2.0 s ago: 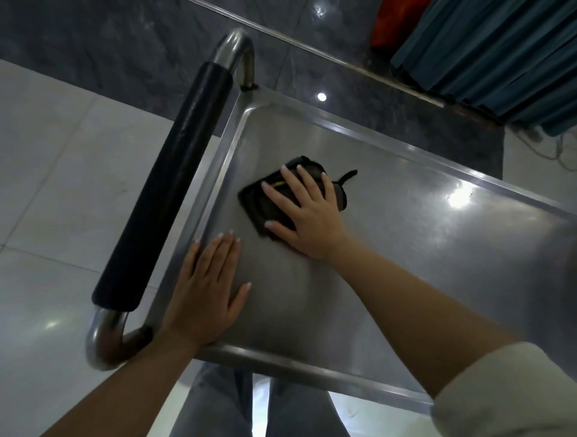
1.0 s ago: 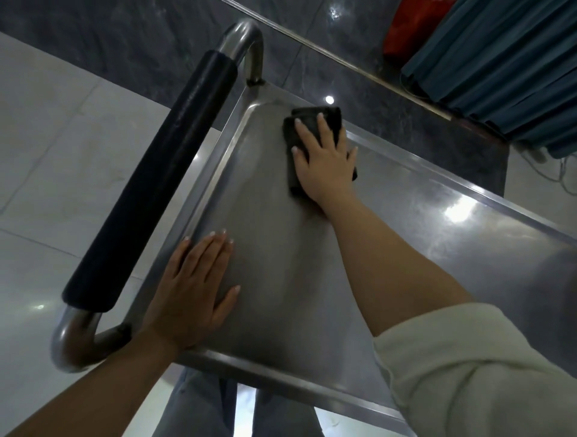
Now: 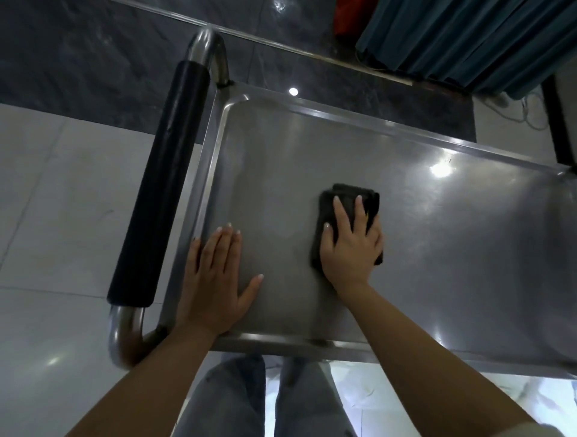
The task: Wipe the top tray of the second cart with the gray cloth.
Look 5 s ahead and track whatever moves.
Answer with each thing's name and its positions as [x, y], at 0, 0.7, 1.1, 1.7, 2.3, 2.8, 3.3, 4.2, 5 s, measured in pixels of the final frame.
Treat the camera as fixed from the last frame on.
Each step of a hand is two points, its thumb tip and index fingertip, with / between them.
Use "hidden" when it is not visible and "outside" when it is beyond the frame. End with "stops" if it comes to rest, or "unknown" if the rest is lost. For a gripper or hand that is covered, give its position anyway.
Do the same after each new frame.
gray and yellow cleaning cloth: [349, 225] [383, 237] [384, 253] [379, 192] [478, 214] [456, 211] [527, 214] [520, 312] [374, 314]
left hand: [257, 275]/[232, 235] [271, 262]/[247, 234] [339, 238]/[318, 211] [345, 234]/[329, 206] [381, 228]/[368, 205] [415, 227]/[402, 203] [420, 224]/[402, 201] [383, 272]/[370, 244] [306, 330]/[298, 291]
right hand: [327, 224]/[338, 199] [365, 235]/[378, 210] [377, 268]/[369, 240] [357, 201]/[362, 172] [462, 203]/[480, 184] [453, 231]/[440, 203] [511, 207]/[527, 186] [506, 291]/[535, 285] [366, 333]/[354, 298]

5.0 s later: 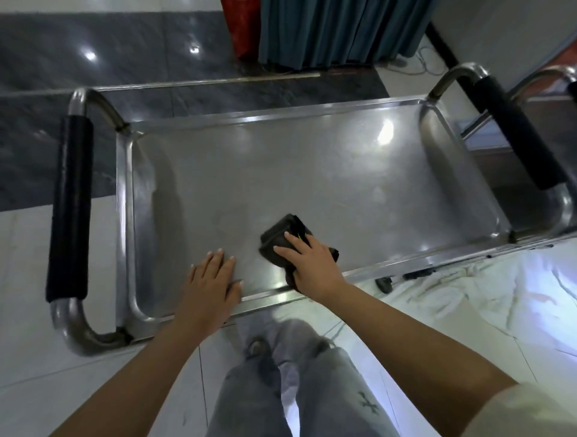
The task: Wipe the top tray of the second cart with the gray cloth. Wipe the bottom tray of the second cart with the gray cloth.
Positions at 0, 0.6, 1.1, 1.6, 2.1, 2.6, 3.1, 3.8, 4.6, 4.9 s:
gray and yellow cleaning cloth: [295, 250] [407, 313] [427, 338] [333, 304] [313, 297] [314, 305] [323, 309] [321, 311] [336, 319] [336, 314]
left hand: [240, 280]/[230, 255] [365, 336]/[376, 317] [415, 335]/[415, 328] [327, 305]/[320, 300] [302, 291]/[305, 284] [301, 293]/[308, 294] [322, 295]/[316, 290] [258, 308]/[269, 314] [333, 298]/[331, 285] [335, 298]/[338, 302]
right hand: [293, 266]/[276, 244] [421, 332]/[396, 304] [437, 357]/[419, 325] [341, 317]/[331, 299] [315, 305]/[313, 285] [323, 290]/[327, 293] [329, 292]/[330, 295] [371, 292]/[374, 293] [336, 299]/[336, 306] [343, 301]/[343, 285]

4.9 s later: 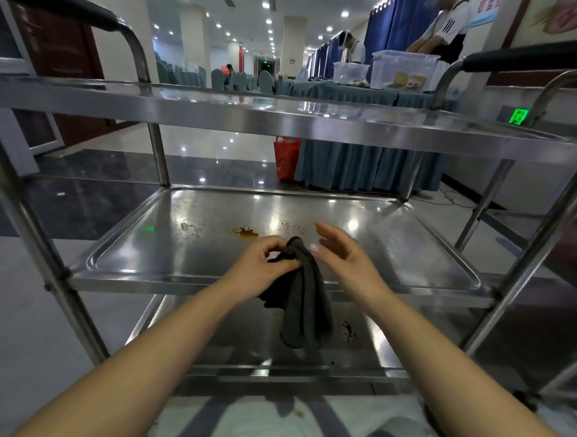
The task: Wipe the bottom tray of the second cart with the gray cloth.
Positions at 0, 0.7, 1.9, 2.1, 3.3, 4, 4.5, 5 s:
gray and yellow cleaning cloth: [300, 293] [325, 287] [344, 269] [387, 262] [402, 232] [378, 209] [351, 244] [341, 235]
left hand: [300, 259]/[302, 253] [284, 260]/[281, 253] [281, 270]/[265, 244] [280, 270]/[272, 248] [324, 259]/[314, 247] [323, 260]/[314, 245] [322, 263]/[314, 248] [316, 256]/[310, 248]
right hand: [308, 246]/[311, 221] [345, 252]/[335, 247] [326, 269]/[325, 253] [355, 258]/[367, 244] [384, 234]/[387, 223] [365, 212]/[367, 206] [338, 252]/[328, 235] [316, 237]/[320, 224]

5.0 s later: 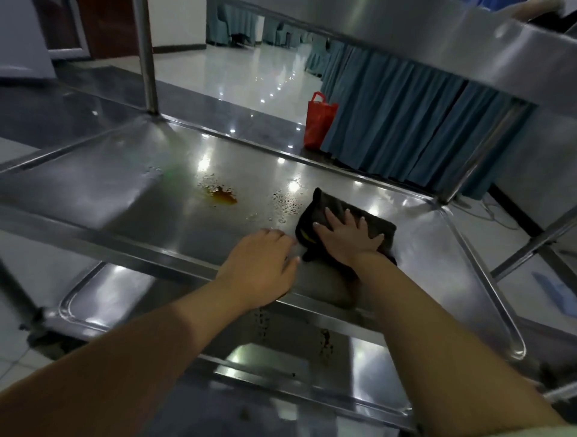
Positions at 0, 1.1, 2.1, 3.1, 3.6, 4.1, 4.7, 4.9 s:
gray and yellow cleaning cloth: [346, 231] [296, 198] [222, 206] [193, 213] [197, 179] [211, 212] [188, 183] [185, 176]
left hand: [298, 255]/[296, 241] [174, 225]/[157, 196] [162, 220]/[137, 183] [109, 216]/[93, 175] [95, 189]/[85, 193] [123, 182]/[96, 201] [107, 186]/[84, 172] [105, 187]/[78, 169]
right hand: [312, 225]/[323, 209] [270, 197]/[275, 179] [195, 209]/[189, 188] [164, 225]/[159, 197] [157, 176]/[173, 160] [193, 222]/[187, 197] [160, 193]/[160, 171] [168, 182]/[164, 161]

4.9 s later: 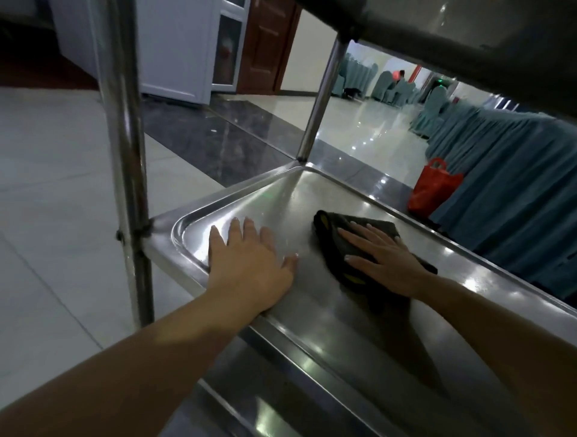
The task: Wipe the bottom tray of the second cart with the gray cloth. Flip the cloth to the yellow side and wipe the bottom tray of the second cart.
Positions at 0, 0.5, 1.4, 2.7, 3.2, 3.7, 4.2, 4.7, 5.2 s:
gray and yellow cleaning cloth: [366, 253] [323, 229] [339, 266] [462, 347] outside outside outside outside outside
left hand: [293, 249]/[266, 218] [294, 251]/[264, 213] [251, 244]/[230, 248] [344, 304]/[316, 274] [335, 305]/[312, 261] [352, 355]/[333, 309] outside/[419, 419] outside/[293, 390] outside
right hand: [349, 257]/[342, 227] [301, 236]/[297, 209] [307, 266]/[310, 232] [418, 326]/[425, 293] outside outside outside outside outside

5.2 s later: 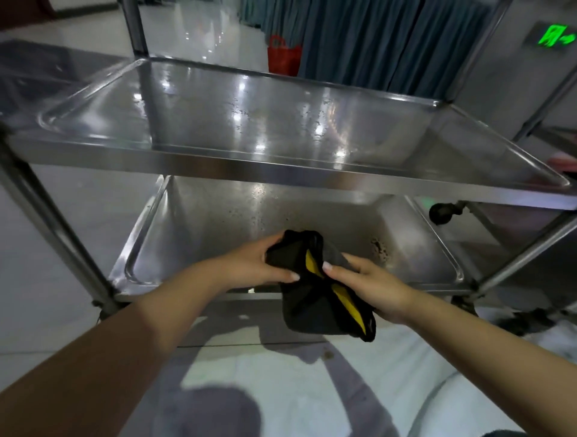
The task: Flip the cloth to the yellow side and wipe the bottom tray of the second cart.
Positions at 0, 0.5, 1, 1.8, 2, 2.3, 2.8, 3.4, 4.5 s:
gray and yellow cleaning cloth: [319, 287] [319, 287] [324, 290] [301, 306] [297, 300] [302, 307] [309, 347] [306, 304] [317, 292]
left hand: [298, 276]/[303, 240] [312, 257]/[313, 254] [329, 247]/[332, 252] [235, 274]/[244, 272] [223, 273]/[227, 275] [239, 259]/[244, 263] [237, 333]/[234, 318] [249, 265]/[240, 252] [270, 257]/[267, 283]
right hand: [322, 265]/[311, 261] [334, 244]/[311, 251] [333, 246]/[305, 255] [363, 280]/[377, 284] [365, 275]/[379, 283] [367, 264]/[355, 265] [376, 355]/[362, 332] [366, 284]/[369, 268] [365, 256]/[357, 270]

